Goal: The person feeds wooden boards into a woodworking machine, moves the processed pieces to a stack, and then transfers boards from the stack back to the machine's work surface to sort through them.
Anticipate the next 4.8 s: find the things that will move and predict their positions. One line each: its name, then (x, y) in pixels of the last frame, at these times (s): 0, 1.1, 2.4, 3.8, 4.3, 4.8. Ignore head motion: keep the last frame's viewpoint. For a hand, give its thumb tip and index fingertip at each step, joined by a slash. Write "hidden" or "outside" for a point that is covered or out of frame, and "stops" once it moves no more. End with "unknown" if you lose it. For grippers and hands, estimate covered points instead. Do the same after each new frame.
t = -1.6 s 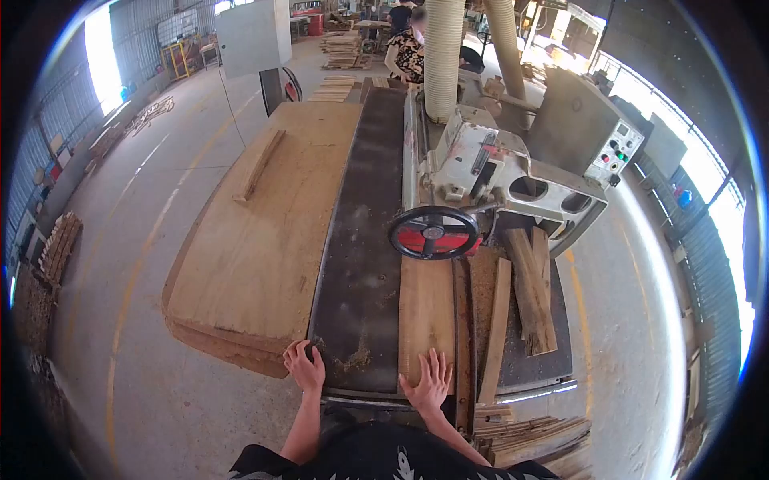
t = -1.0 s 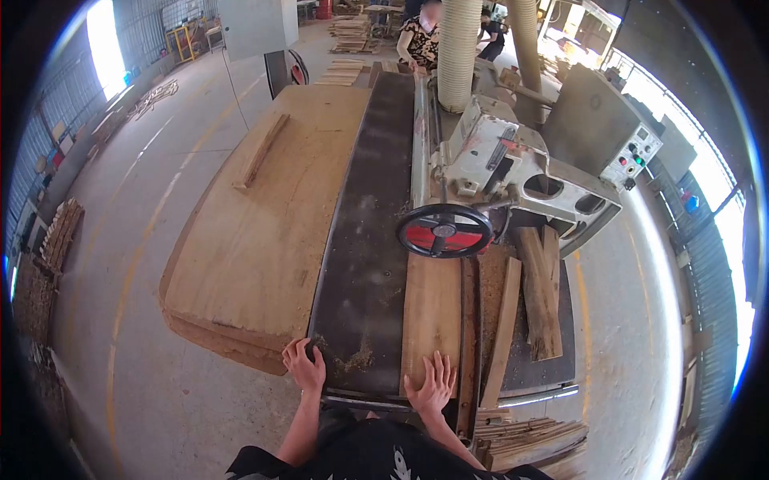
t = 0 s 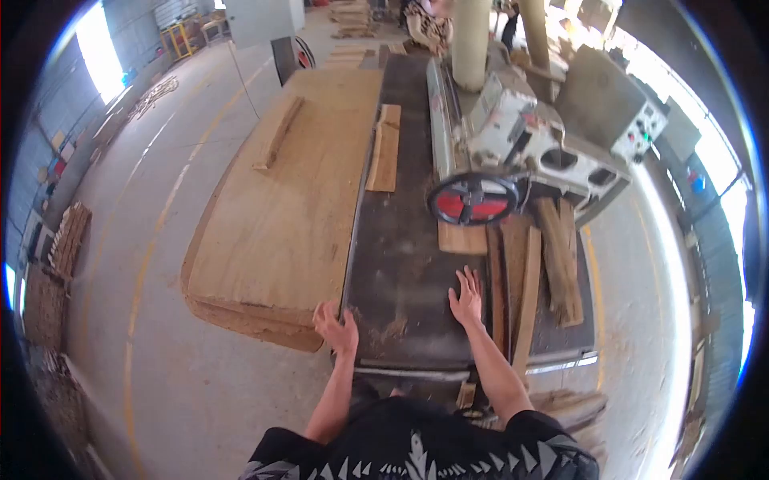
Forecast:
narrow wavy-edged wooden plank: (384, 148) (419, 294) (424, 340) (366, 329) (381, 356) (394, 314)
left hand: (345, 311)/(334, 301) (404, 358)/(392, 330) (376, 365)/(414, 369) (331, 366)/(369, 355) (334, 407)/(352, 411) (331, 374)/(384, 365)
right hand: (452, 289)/(460, 272) (459, 328)/(468, 313) (460, 331)/(467, 317) stops

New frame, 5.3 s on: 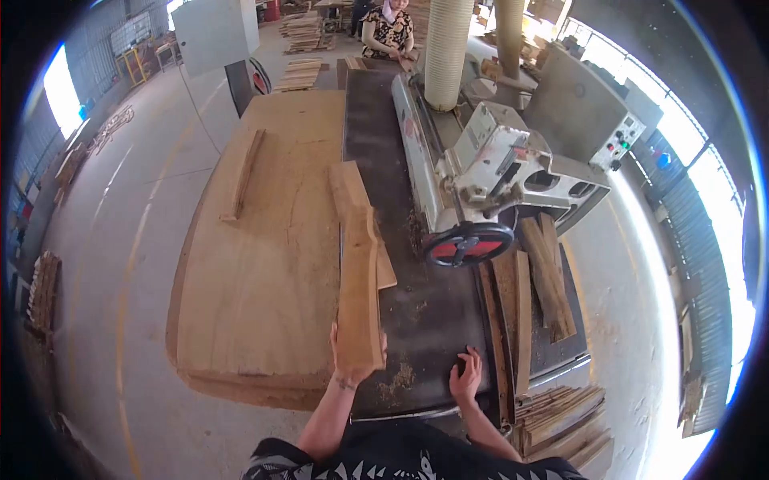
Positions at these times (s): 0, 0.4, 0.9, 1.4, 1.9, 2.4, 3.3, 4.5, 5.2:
flat wooden plank: (357, 202) (357, 202) (353, 241) (389, 361) (461, 425) (506, 390) (469, 306) hidden hidden
narrow wavy-edged wooden plank: (358, 288) (359, 131) (367, 83) (367, 83) (367, 83) hidden hidden hidden hidden
left hand: (331, 325)/(374, 321) (348, 158)/(359, 159) (383, 276)/(362, 247) (392, 388)/(368, 366) (412, 437)/(442, 411) (484, 395)/(476, 381) (462, 304)/(464, 300) outside (600, 478)/(613, 466)
right hand: (458, 366)/(462, 356) (450, 364)/(458, 351) (448, 368)/(458, 356) (449, 375)/(456, 365) (460, 405)/(461, 394) (493, 432)/(472, 427) (476, 351)/(467, 364) outside outside

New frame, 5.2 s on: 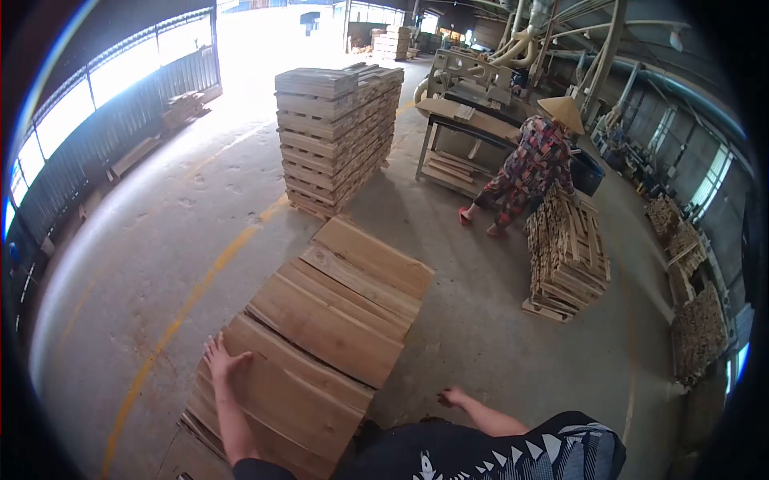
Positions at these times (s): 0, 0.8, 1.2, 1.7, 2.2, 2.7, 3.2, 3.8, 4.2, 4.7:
bundle of wide wooden boards: (294, 396) (295, 387) (315, 406) (342, 430) (344, 430) (339, 432) (340, 439) (364, 447) stops
left hand: (247, 354)/(222, 337) (197, 344)/(215, 344) (262, 367)/(249, 362) (300, 390)/(265, 378) outside outside/(400, 473) (414, 469)/(401, 464) outside/(428, 476) stops
right hand: (438, 393)/(437, 395) (424, 393)/(424, 394) (411, 391)/(406, 392) (426, 406)/(422, 408) (386, 388)/(382, 390) (274, 393)/(267, 387) (260, 414)/(260, 397) (290, 435)/(284, 415) (290, 439)/(284, 425) (293, 443)/(294, 431)

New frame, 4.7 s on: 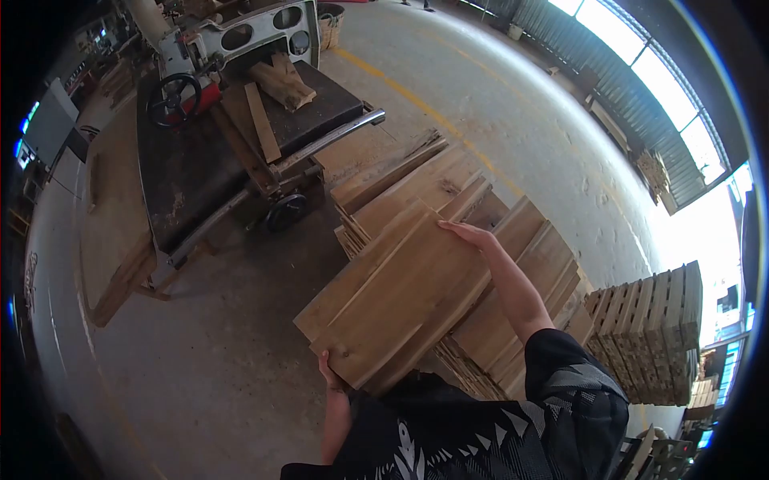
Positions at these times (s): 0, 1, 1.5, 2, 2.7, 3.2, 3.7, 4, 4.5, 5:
bundle of wide wooden boards: (394, 298) (396, 300) (418, 253) (374, 226) (385, 269) (404, 277) (405, 282) (401, 274) (383, 254) (325, 268)
left hand: (325, 352)/(334, 336) (318, 356)/(331, 339) (337, 316)/(346, 302) (302, 328)/(306, 304) (286, 316)/(298, 306) (316, 316)/(322, 308) (324, 326)/(329, 318) (316, 327)/(321, 318) (292, 325)/(298, 310) (257, 396)/(259, 369)
right hand: (439, 222)/(439, 231) (431, 213)/(433, 217) (472, 162)/(468, 163) (411, 113)/(414, 109) (435, 173)/(440, 173) (463, 195)/(458, 192) (459, 208)/(456, 208) (465, 194)/(459, 200) (444, 153)/(437, 160) (378, 137)/(369, 144)

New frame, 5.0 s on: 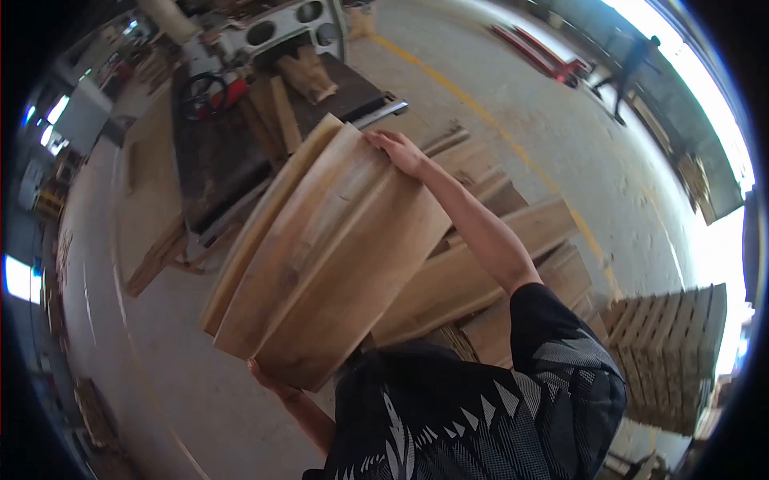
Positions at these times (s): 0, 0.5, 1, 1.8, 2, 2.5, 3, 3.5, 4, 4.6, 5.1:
bundle of wide wooden boards: (327, 254) (286, 324) (216, 340) (144, 244) (134, 247) (123, 244) (116, 241) (127, 230) (127, 230) hidden hidden
bundle of light live-edge boards: (471, 274) (471, 274) (471, 274) (471, 274) (471, 274) (471, 274) (471, 274) (471, 274) (471, 274) (458, 273) (512, 245)
left hand: (251, 360)/(258, 338) (238, 394)/(243, 379) (164, 393)/(168, 376) (128, 308)/(138, 298) (123, 303)/(133, 297) (123, 296)/(132, 294) (124, 291)/(128, 290) (162, 311)/(163, 303) (224, 275)/(226, 270) (402, 261)/(408, 251) (488, 231)/(497, 209)
right hand: (370, 135)/(368, 140) (310, 224)/(317, 224) (246, 241)/(246, 251) (134, 183)/(144, 193) (122, 209)/(136, 212) (131, 203)/(135, 192) (132, 202)/(137, 202) (263, 333)/(271, 339) (322, 350)/(330, 351) (404, 326)/(400, 321) (468, 284)/(462, 284)

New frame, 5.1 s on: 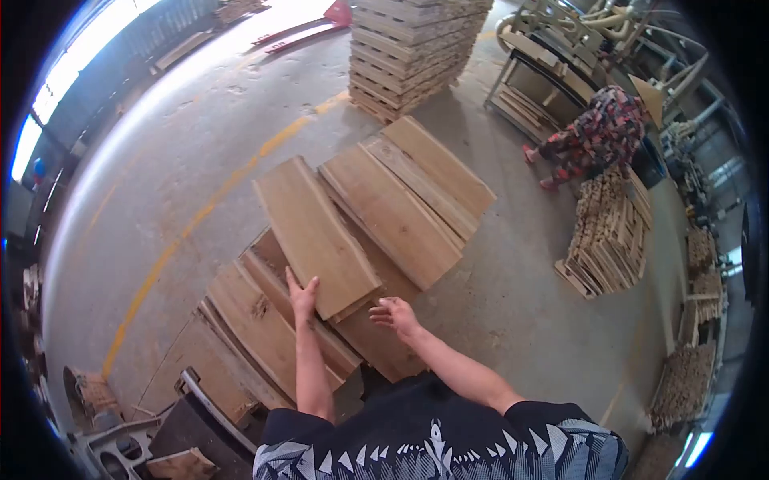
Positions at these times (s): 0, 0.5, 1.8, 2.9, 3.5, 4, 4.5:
bundle of light live-edge boards: (317, 238) (348, 275) (386, 211) (361, 241) (369, 252) (399, 287) (404, 283)
left hand: (316, 278)/(288, 267) (361, 319)/(340, 300) (341, 148)/(315, 141) (311, 184)/(306, 188) (312, 206)/(308, 210) (323, 259)/(317, 267) (318, 254)/(332, 257)
right hand: (382, 298)/(381, 302) (414, 322)/(413, 323) (440, 253)/(454, 261) (414, 283)/(416, 281) (435, 302)/(438, 296) (486, 311)/(470, 307) (484, 315)/(468, 309)

